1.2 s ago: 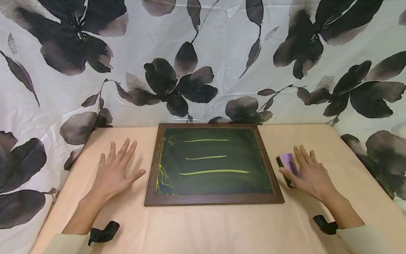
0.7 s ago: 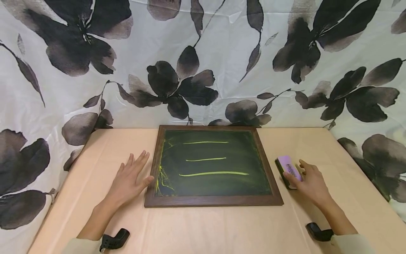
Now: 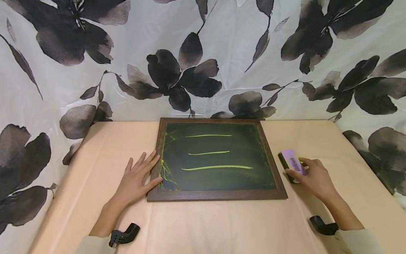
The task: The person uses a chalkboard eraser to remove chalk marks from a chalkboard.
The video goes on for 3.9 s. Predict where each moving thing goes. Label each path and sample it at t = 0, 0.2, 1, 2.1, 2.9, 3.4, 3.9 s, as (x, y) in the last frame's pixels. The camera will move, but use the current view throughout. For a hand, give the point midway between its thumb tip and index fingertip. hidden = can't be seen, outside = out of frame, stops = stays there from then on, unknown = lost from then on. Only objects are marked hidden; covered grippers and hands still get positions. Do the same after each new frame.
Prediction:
purple chalkboard eraser: (292, 164) (291, 165) (258, 141) (251, 137) (228, 132) (205, 132) (190, 132)
right hand: (300, 165) (299, 166) (265, 142) (255, 138) (233, 132) (211, 132) (196, 132)

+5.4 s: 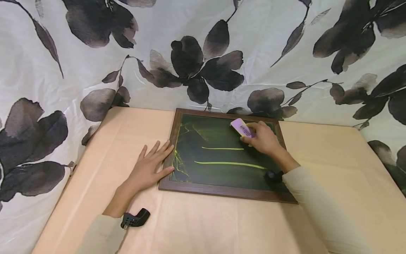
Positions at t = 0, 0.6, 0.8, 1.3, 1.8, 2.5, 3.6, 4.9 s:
purple chalkboard eraser: (242, 130) (261, 131) (259, 130) (243, 127) (222, 124) (201, 124) (255, 139) (220, 136)
right hand: (250, 132) (267, 133) (265, 132) (250, 129) (227, 125) (207, 126) (260, 139) (225, 137)

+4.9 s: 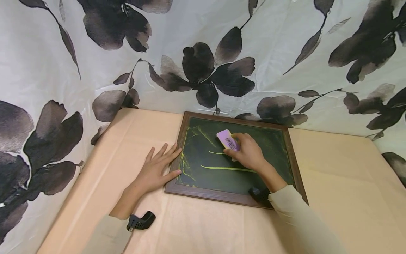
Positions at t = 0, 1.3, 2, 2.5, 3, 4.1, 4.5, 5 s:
purple chalkboard eraser: (228, 142) (224, 147) (259, 148) (257, 147) (234, 143) (209, 146) (254, 153) (282, 166)
right hand: (233, 143) (228, 148) (264, 150) (262, 147) (239, 144) (216, 150) (260, 156) (288, 168)

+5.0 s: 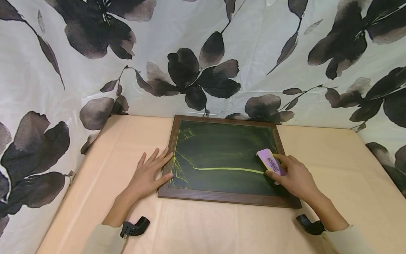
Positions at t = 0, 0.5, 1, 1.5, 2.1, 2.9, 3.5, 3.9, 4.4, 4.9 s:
purple chalkboard eraser: (270, 163) (270, 164) (268, 164) (250, 163) (221, 161) (191, 163) (203, 165) (235, 163) (270, 167) (276, 169)
right hand: (276, 165) (275, 165) (273, 165) (256, 164) (226, 162) (197, 164) (208, 166) (240, 165) (275, 168) (281, 171)

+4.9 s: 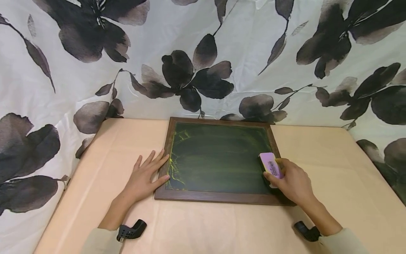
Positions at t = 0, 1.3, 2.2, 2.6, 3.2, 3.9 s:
purple chalkboard eraser: (271, 167) (190, 161) (180, 182) (182, 181) (280, 162) (306, 174)
right hand: (276, 167) (195, 161) (185, 182) (191, 180) (286, 163) (315, 173)

